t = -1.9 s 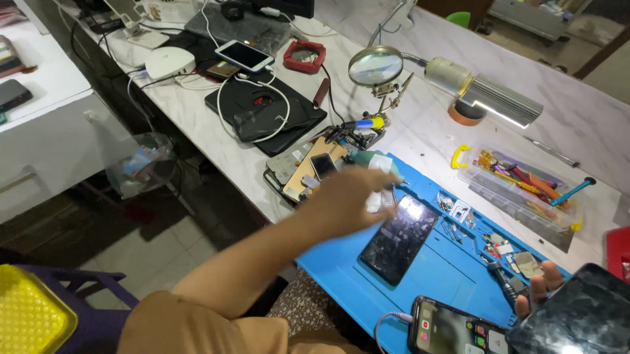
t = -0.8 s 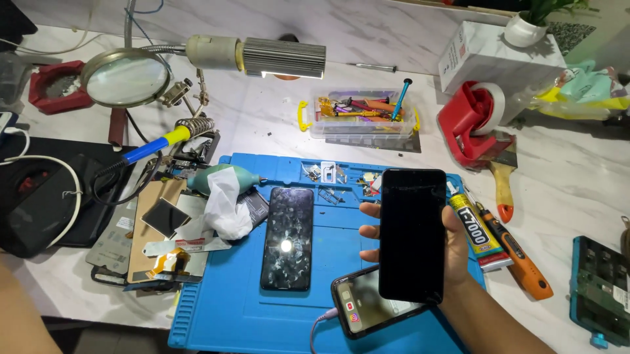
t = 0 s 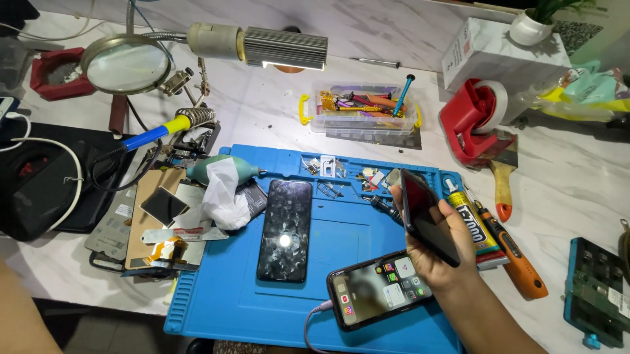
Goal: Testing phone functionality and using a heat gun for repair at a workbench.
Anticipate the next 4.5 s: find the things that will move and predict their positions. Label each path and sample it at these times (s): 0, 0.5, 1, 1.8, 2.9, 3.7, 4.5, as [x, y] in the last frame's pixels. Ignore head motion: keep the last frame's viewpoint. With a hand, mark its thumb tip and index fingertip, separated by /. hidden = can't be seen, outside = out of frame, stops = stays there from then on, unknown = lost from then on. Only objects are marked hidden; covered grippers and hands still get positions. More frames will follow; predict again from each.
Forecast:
black smartphone with sticker on back: [428, 216] [432, 206] [439, 199] [432, 219] [351, 214] [333, 214] [346, 222]
white charging cable: [79, 185] [79, 185] [79, 185] [21, 200] [49, 224] [49, 236] [65, 242]
right hand: [438, 200]/[418, 196] [439, 196]/[428, 190] [446, 190]/[429, 188] [462, 200]/[421, 179] [362, 216]/[360, 200] [342, 216]/[341, 205] [343, 237]/[359, 207]

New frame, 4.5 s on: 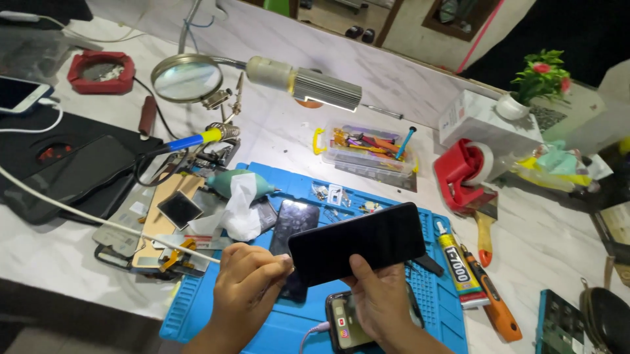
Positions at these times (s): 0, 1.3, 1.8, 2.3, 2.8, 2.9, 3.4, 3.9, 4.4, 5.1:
black smartphone with sticker on back: [356, 244] [348, 211] [356, 213] [360, 225] [348, 195] [344, 190] [345, 196] [348, 196] [345, 196] [343, 188]
smartphone in maroon case: [352, 321] [352, 321] [352, 321] [372, 316] [352, 276] [347, 273] [339, 269] [386, 241] [392, 247] [393, 232]
white charging cable: [108, 224] [134, 209] [157, 209] [160, 210] [154, 212] [164, 210] [186, 208] [143, 212] [155, 210] [148, 211]
left hand: [290, 267]/[287, 267] [317, 232]/[335, 180] [332, 239]/[335, 180] [336, 242]/[344, 191] [333, 214]/[321, 163] [330, 205]/[317, 158] [331, 207]/[319, 164] [332, 222]/[324, 168] [334, 219]/[321, 166] [331, 208]/[318, 159]
right hand: [354, 256]/[368, 232] [406, 218]/[405, 204] [403, 263]/[399, 228] [411, 338]/[397, 282] [391, 271]/[369, 231] [381, 279]/[366, 228] [371, 260]/[342, 250] [411, 242]/[376, 228] [415, 243]/[382, 231] [410, 260]/[398, 214]

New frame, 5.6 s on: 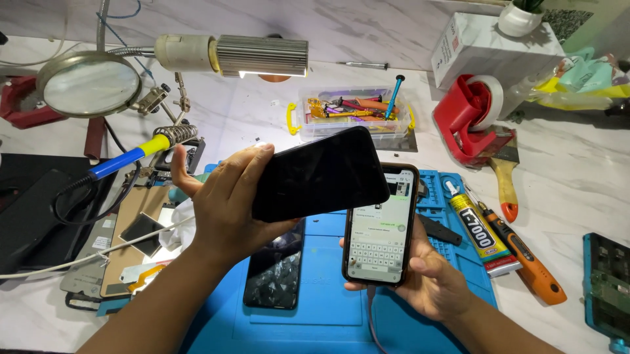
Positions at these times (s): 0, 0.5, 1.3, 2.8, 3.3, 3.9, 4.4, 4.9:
black smartphone with sticker on back: [317, 175] [320, 180] [319, 195] [322, 189] [323, 189] [294, 179] [277, 165] [281, 166]
smartphone in maroon case: [381, 226] [378, 228] [379, 230] [378, 233] [378, 232] [367, 233] [373, 233] [376, 236]
white charging cable: [98, 255] [97, 255] [111, 252] [100, 256] [91, 261] [45, 267] [85, 276] [111, 278]
left hand: [307, 206]/[270, 148] [308, 215]/[273, 153] [305, 236]/[279, 161] [311, 227]/[284, 159] [313, 225]/[282, 159] [260, 205]/[306, 184] [200, 165]/[296, 160] [207, 169]/[299, 164]
right hand: [411, 261]/[389, 196] [410, 260]/[388, 196] [411, 261]/[387, 196] [409, 265]/[388, 198] [410, 266]/[388, 199] [396, 264]/[382, 201] [386, 278]/[383, 203] [399, 246]/[379, 204]

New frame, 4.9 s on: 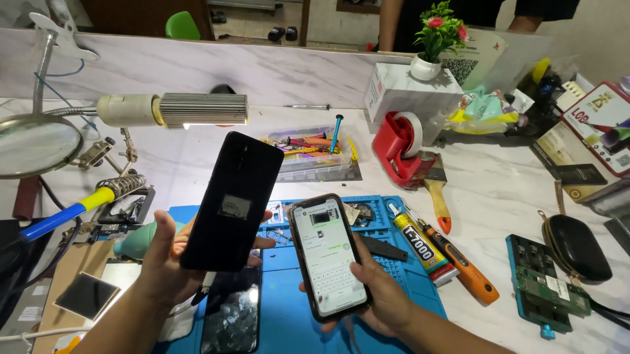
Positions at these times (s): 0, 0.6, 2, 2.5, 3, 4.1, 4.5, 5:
black smartphone with sticker on back: [232, 203] [228, 198] [224, 209] [222, 206] [262, 218] [271, 227] [269, 228] [271, 234]
smartphone in maroon case: [328, 257] [330, 257] hidden hidden [480, 274] [460, 270] [455, 271] [460, 281]
white charging cable: [59, 332] [51, 331] outside outside outside outside outside outside
left hand: [159, 212]/[251, 199] [154, 213]/[247, 195] [150, 224]/[244, 200] [153, 214]/[240, 199] [263, 261]/[226, 210] [267, 261]/[251, 226] [269, 262]/[261, 219] [268, 271]/[257, 210]
right hand: [348, 263]/[331, 228] [373, 247]/[313, 246] [498, 266]/[510, 215] unknown

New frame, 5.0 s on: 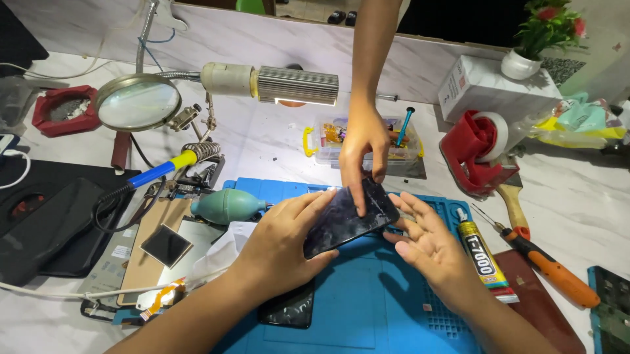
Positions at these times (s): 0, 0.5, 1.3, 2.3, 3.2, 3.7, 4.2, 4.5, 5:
black smartphone with sticker on back: [343, 218] [344, 220] [346, 224] [360, 240] [393, 218] [388, 227] [392, 242] [377, 269] [381, 267]
white charging cable: [103, 294] [124, 285] [115, 289] [135, 275] [164, 198] [145, 221] [141, 217] [135, 211] [148, 204]
left hand: [333, 255]/[333, 192] [330, 253]/[335, 192] [332, 263]/[340, 199] [334, 237]/[354, 221] [324, 209]/[326, 205] [320, 213]/[321, 215] [314, 204]/[320, 214] [322, 221]/[326, 214] [312, 235]/[312, 249]
right hand: [400, 245]/[402, 193] [399, 243]/[400, 205] [403, 242]/[400, 214] [401, 253]/[411, 222] [442, 218]/[443, 197] [458, 227]/[440, 202] [426, 263]/[454, 233] [410, 297]/[410, 284] [439, 294]/[456, 287]

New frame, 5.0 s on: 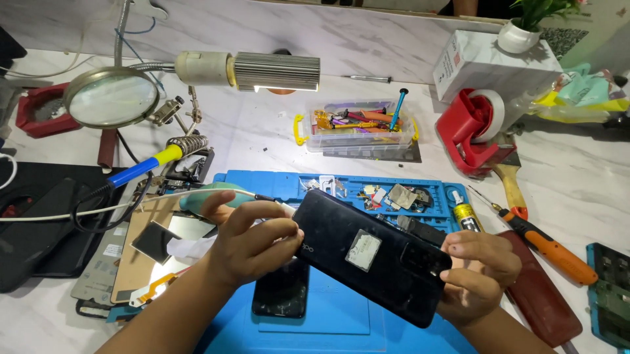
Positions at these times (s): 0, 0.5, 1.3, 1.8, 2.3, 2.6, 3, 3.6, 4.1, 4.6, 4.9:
black smartphone with sticker on back: [369, 258] [378, 252] [367, 249] [366, 251] [366, 252] [368, 257] [370, 258] [371, 262] [372, 269] [375, 277] [376, 278]
white charging cable: [118, 206] [129, 219] [124, 227] [125, 240] [119, 246] [118, 251] [121, 251] [121, 253] [122, 253] [130, 253] [134, 252]
left hand: [296, 228]/[297, 243] [305, 246]/[307, 235] [330, 246]/[350, 214] [334, 272]/[335, 219] [332, 281]/[334, 225] [331, 279]/[336, 223] [331, 279]/[336, 223] [338, 278]/[340, 222] [352, 295]/[342, 225] stops
right hand: [429, 283]/[447, 274] [421, 260]/[434, 252] [390, 256]/[402, 226] [375, 288]/[405, 197] [369, 292]/[399, 201] [367, 293]/[399, 207] [366, 298]/[402, 210] [367, 304]/[412, 213] [367, 312]/[415, 224] [366, 316]/[419, 237] [366, 318]/[421, 237]

